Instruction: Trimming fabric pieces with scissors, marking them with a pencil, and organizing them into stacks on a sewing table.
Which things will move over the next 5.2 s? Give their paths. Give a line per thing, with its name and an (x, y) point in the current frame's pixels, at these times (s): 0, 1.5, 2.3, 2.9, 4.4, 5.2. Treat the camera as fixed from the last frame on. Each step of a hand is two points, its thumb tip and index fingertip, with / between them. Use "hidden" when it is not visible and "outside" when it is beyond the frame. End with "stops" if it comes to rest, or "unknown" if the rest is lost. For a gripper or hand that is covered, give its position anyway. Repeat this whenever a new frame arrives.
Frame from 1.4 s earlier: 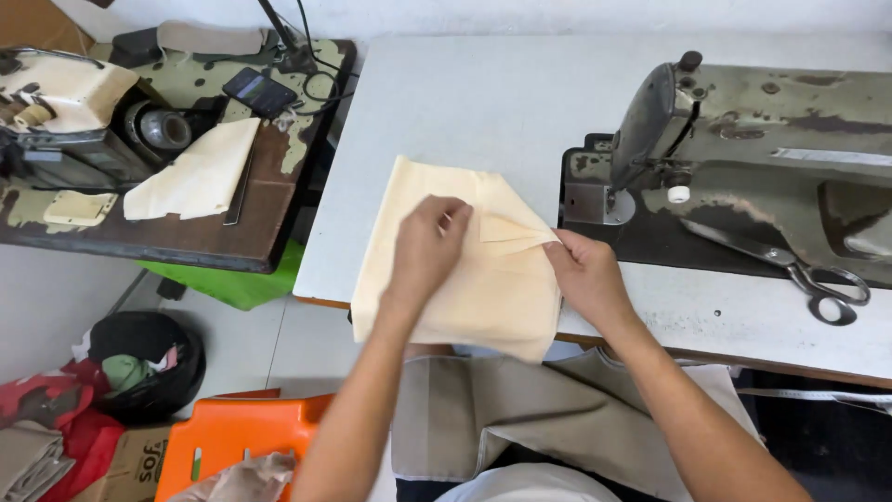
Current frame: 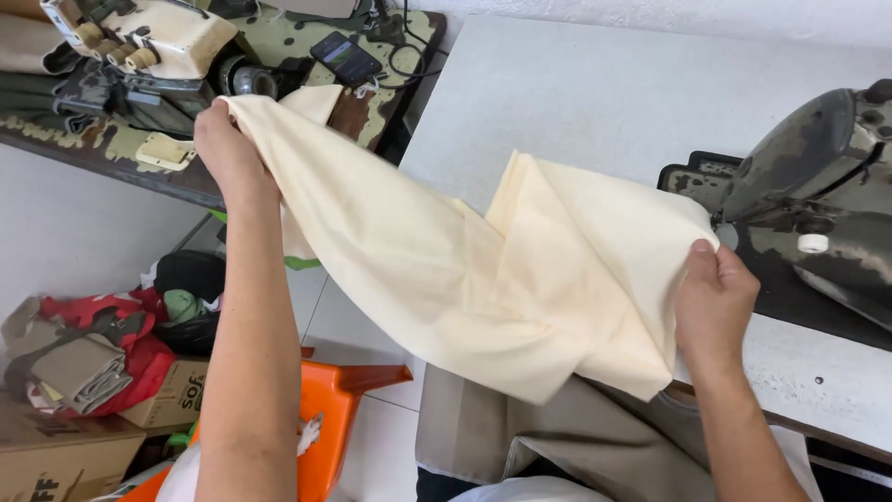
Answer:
cream fabric scrap: (383, 244) (267, 145) stops
rectangular cream fabric sheet: (599, 265) (559, 267) (514, 204) (514, 209) (577, 258) (577, 266)
left hand: (227, 111)/(231, 123) (473, 232)/(459, 231) (374, 294)/(373, 292) (385, 292)/(383, 304) (484, 121)/(476, 121) (496, 87)/(479, 83)
right hand: (703, 244)/(678, 261) (638, 234)/(651, 211) (536, 136)/(548, 107) (506, 401)/(497, 384) (671, 460)/(660, 485) (652, 445)/(635, 456)

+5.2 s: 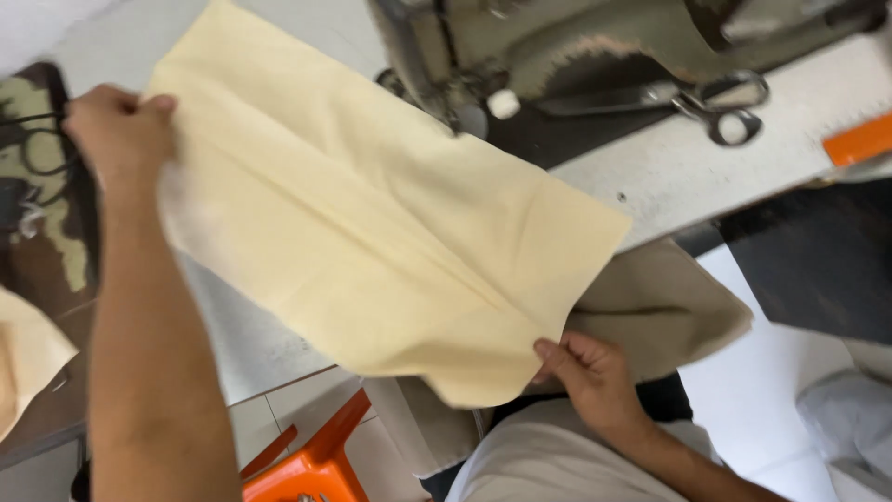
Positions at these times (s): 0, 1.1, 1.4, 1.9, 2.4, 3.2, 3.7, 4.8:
rectangular cream fabric sheet: (383, 223) (328, 213) (307, 209) (317, 225) (306, 230) (298, 221) (301, 219) (319, 178)
right hand: (539, 344)/(534, 361) (453, 354)/(443, 351) (483, 341)/(420, 252) (466, 345)/(428, 296) (490, 330)/(454, 320) (369, 331)/(354, 311) (379, 311)/(366, 273) (492, 179)/(476, 136)

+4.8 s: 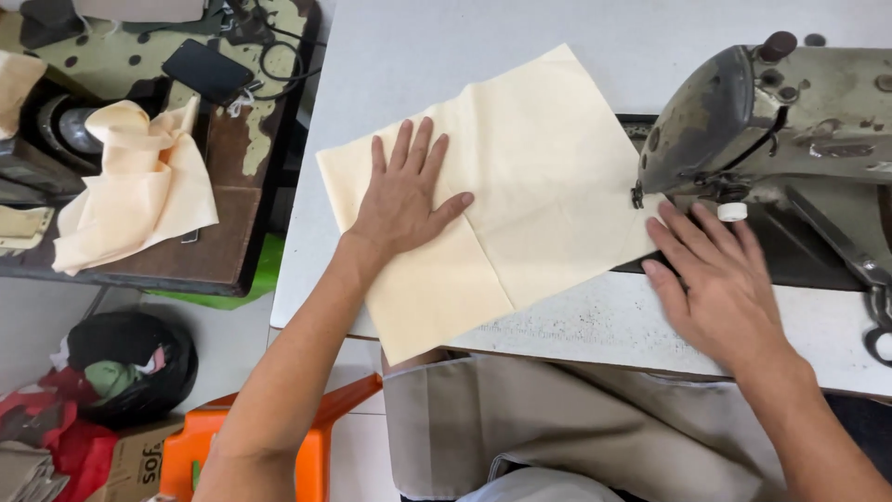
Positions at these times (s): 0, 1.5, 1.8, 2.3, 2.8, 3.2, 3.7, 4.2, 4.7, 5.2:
rectangular cream fabric sheet: (495, 195) (557, 232) (555, 228) (542, 226) (548, 220) (548, 219) (561, 224) (569, 225) (561, 227) (561, 214)
left hand: (473, 196)/(446, 136) (548, 240)/(532, 179) (535, 239)/(527, 186) (469, 206)/(486, 183) (509, 227)/(506, 225) (497, 173)/(501, 183) (522, 167)/(509, 173) (535, 247)/(525, 190) (517, 213)/(515, 166) (481, 198)/(464, 153)
right hand: (654, 269)/(654, 228) (832, 362)/(780, 332) (665, 340)/(660, 310) (546, 320)/(543, 292) (522, 292)/(543, 240) (530, 304)/(525, 266) (555, 297)/(541, 273) (535, 297)/(532, 268) (570, 279)/(562, 255) (507, 228)/(510, 191)

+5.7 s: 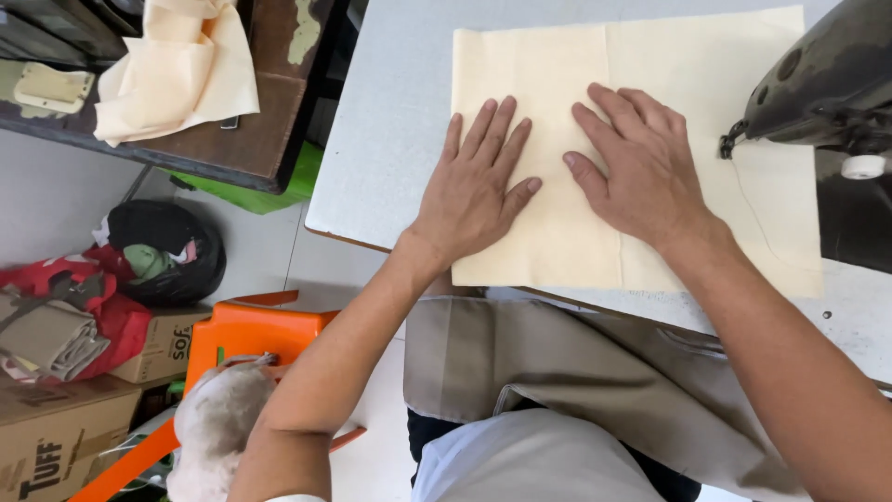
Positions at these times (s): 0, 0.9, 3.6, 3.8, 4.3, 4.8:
rectangular cream fabric sheet: (630, 156) (678, 160) stops
khaki trouser panel: (592, 363) (601, 375) (310, 271) (496, 232) (503, 243) (510, 241)
left hand: (538, 181)/(528, 119) (584, 414)/(601, 405) outside outside (512, 55)/(491, 65) (549, 141)/(541, 89)
right hand: (570, 156)/(578, 108) (787, 467)/(791, 483) (522, 471)/(548, 483) (562, 365)/(590, 395) (572, 363)/(557, 335) (590, 346)/(581, 333)

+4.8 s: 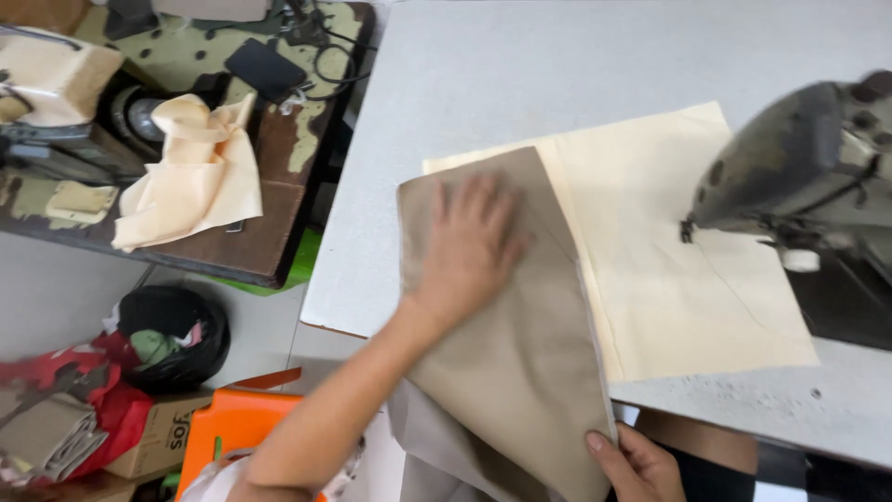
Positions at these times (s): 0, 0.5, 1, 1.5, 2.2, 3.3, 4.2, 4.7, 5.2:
khaki trouser panel: (502, 328) (499, 320) (503, 318) (503, 322) (502, 320) (527, 318) (501, 294) (501, 302) (508, 291)
large metal scissors: (861, 290) (861, 290) (861, 290) (861, 290) (861, 290) (861, 290) outside outside (780, 475)
left hand: (527, 238)/(516, 192) (488, 192)/(468, 175) (489, 180)/(478, 167) (485, 175)/(482, 169) (486, 169)/(492, 155) (559, 277)/(523, 205) (565, 304)/(544, 232) (543, 239)/(531, 205) (564, 279)/(531, 211)
right hand: (592, 436)/(582, 421) (597, 433)/(637, 467) (595, 428)/(596, 454) (595, 422)/(580, 408) (597, 425)/(580, 416) outside outside outside unknown

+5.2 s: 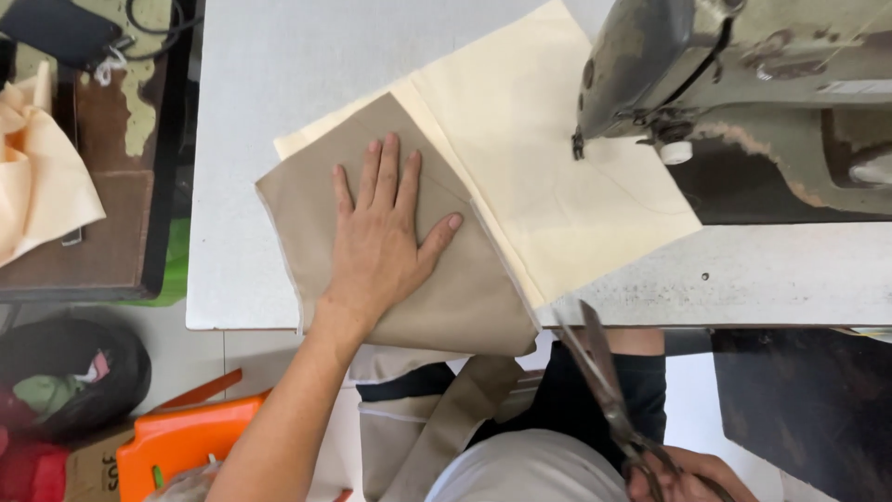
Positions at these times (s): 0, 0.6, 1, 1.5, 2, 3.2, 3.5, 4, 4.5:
khaki trouser panel: (404, 244) (382, 239) stops
large metal scissors: (687, 356) (592, 380) (603, 384) (583, 371) (586, 376) (554, 298) (545, 273) (527, 240) (523, 226)

